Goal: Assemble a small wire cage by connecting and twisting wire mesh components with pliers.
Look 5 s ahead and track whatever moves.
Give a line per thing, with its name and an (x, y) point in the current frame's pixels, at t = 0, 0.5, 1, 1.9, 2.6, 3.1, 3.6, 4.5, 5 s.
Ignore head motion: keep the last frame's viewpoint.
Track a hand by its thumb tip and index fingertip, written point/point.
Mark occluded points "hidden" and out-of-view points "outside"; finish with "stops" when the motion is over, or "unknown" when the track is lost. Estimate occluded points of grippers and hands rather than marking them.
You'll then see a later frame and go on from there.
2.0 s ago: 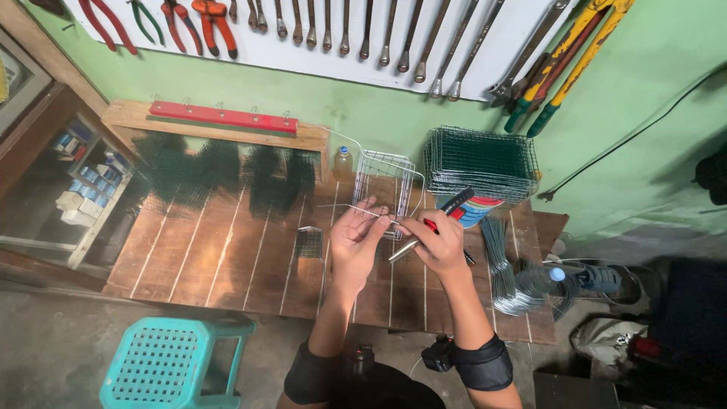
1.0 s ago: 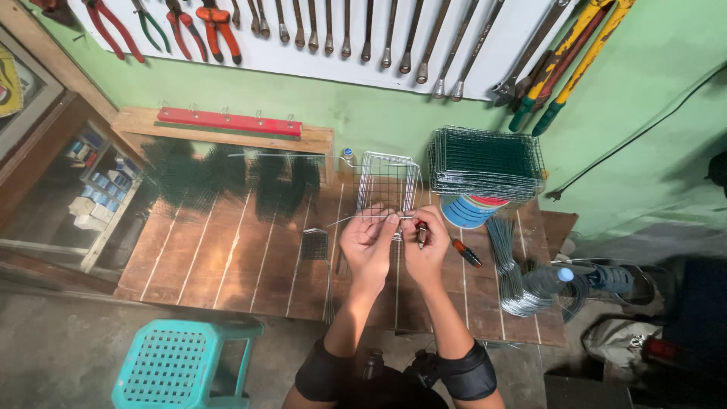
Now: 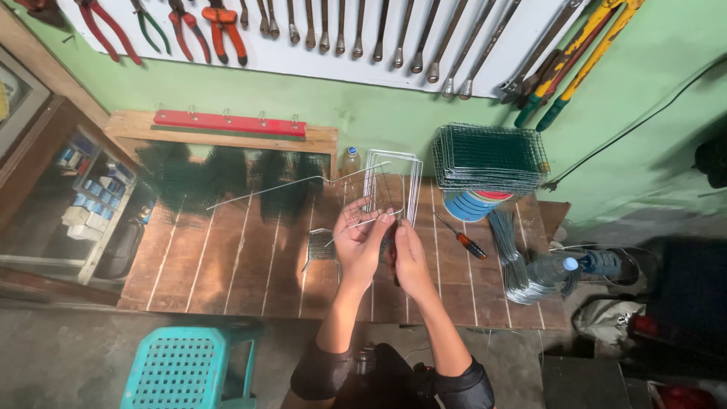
red and black handled pliers: (400, 236) (390, 231) (391, 236) (415, 231) (427, 224) (415, 236) (408, 241) (446, 219) (450, 216)
bent wire frame with mesh panel: (369, 198) (359, 199) (363, 197) (375, 205) (386, 208) (378, 208) (374, 217) (388, 220) (387, 219)
left hand: (385, 218)/(370, 198) (376, 218)/(364, 203) (381, 217)/(370, 205) (386, 229)/(366, 203) (393, 235)/(390, 211) (396, 236)/(385, 214) (392, 236)/(383, 221) (385, 233)/(370, 197) (360, 214)/(358, 207)
right hand: (401, 228)/(389, 228) (389, 222)/(380, 238) (392, 225)/(378, 231) (397, 233)/(404, 228) (400, 239)/(417, 223) (407, 234)/(412, 237) (404, 238)/(403, 248) (433, 208)/(438, 222) (429, 209)/(447, 226)

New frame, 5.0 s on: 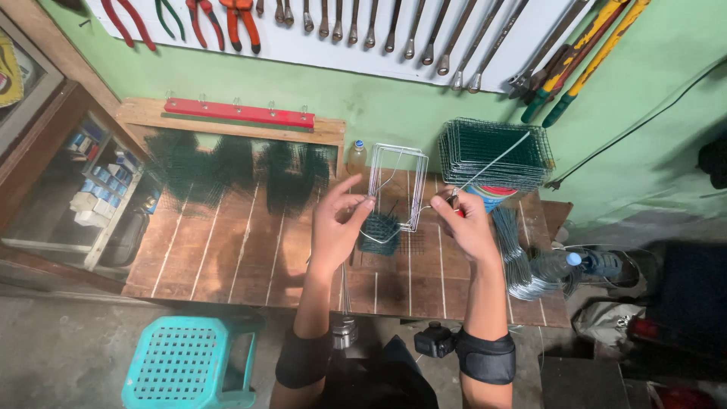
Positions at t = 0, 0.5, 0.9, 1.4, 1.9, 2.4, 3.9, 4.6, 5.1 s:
red and black handled pliers: (457, 208) (421, 228) (417, 234) (413, 235) (418, 237) (419, 238) (424, 230) (417, 229) (439, 209)
bent wire frame with mesh panel: (395, 209) (384, 186) (382, 192) (380, 193) (383, 193) (382, 194) (380, 194) (374, 196) (381, 198)
left hand: (369, 203)/(367, 196) (394, 211)/(381, 186) (400, 212)/(398, 191) (399, 215)/(396, 192) (402, 216)/(398, 192) (401, 215)/(398, 193) (400, 214)/(394, 193) (393, 214)/(388, 195) (397, 223)/(393, 197)
right hand: (436, 200)/(454, 217) (423, 201)/(419, 215) (421, 208)/(416, 220) (423, 209)/(419, 225) (424, 211)/(420, 226) (422, 212)/(423, 229) (404, 218)/(405, 214) (402, 219)/(402, 224) (410, 226)/(424, 202)

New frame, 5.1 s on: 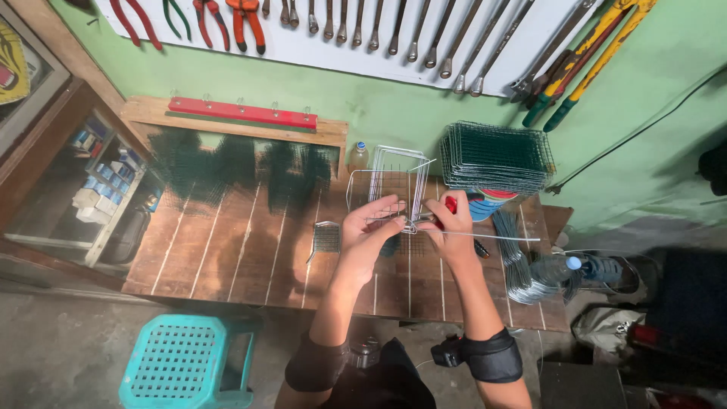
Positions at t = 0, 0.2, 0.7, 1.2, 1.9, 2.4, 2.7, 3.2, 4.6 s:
red and black handled pliers: (443, 209) (442, 205) (436, 206) (424, 215) (414, 227) (415, 228) (438, 214) (436, 212) (431, 223)
bent wire frame with mesh panel: (385, 198) (386, 199) (386, 200) (379, 199) (376, 204) (383, 200) (383, 197) (387, 204) (387, 181)
left hand: (401, 223)/(397, 196) (401, 225)/(399, 199) (401, 226)/(399, 200) (398, 222)/(391, 197) (400, 219)/(399, 205) (401, 217)/(399, 201) (398, 224)/(396, 199) (400, 228)/(402, 206) (404, 214)/(397, 180)
right hand: (413, 225)/(428, 202) (413, 232)/(427, 204) (409, 232)/(422, 205) (402, 220)/(412, 216) (409, 222)/(408, 235) (408, 223)/(414, 232) (408, 233)/(423, 211) (410, 239)/(422, 215) (416, 219)/(419, 207)

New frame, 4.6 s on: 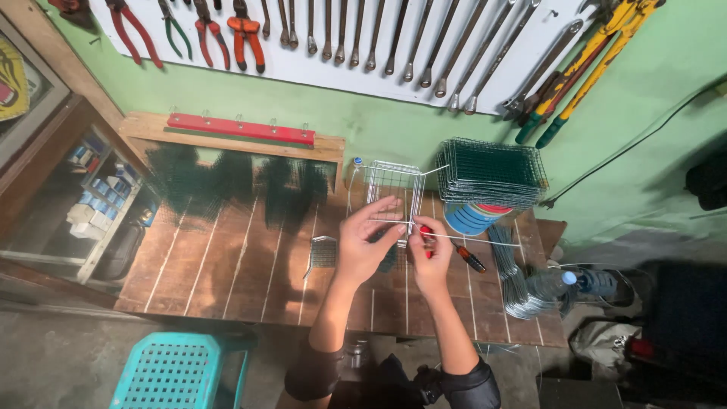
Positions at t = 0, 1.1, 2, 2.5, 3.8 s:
red and black handled pliers: (427, 237) (448, 246) (457, 240) (460, 238) (478, 245)
bent wire frame with mesh panel: (384, 197) (412, 201) (420, 199) (422, 199) (432, 207)
left hand: (400, 229)/(393, 196) (420, 226)/(413, 198) (432, 233)/(418, 197) (433, 230)/(417, 198) (428, 232)/(426, 209)
right hand: (413, 234)/(415, 222) (452, 223)/(442, 227) (468, 221)/(460, 218) (469, 224)/(464, 219) (484, 224)/(476, 222)

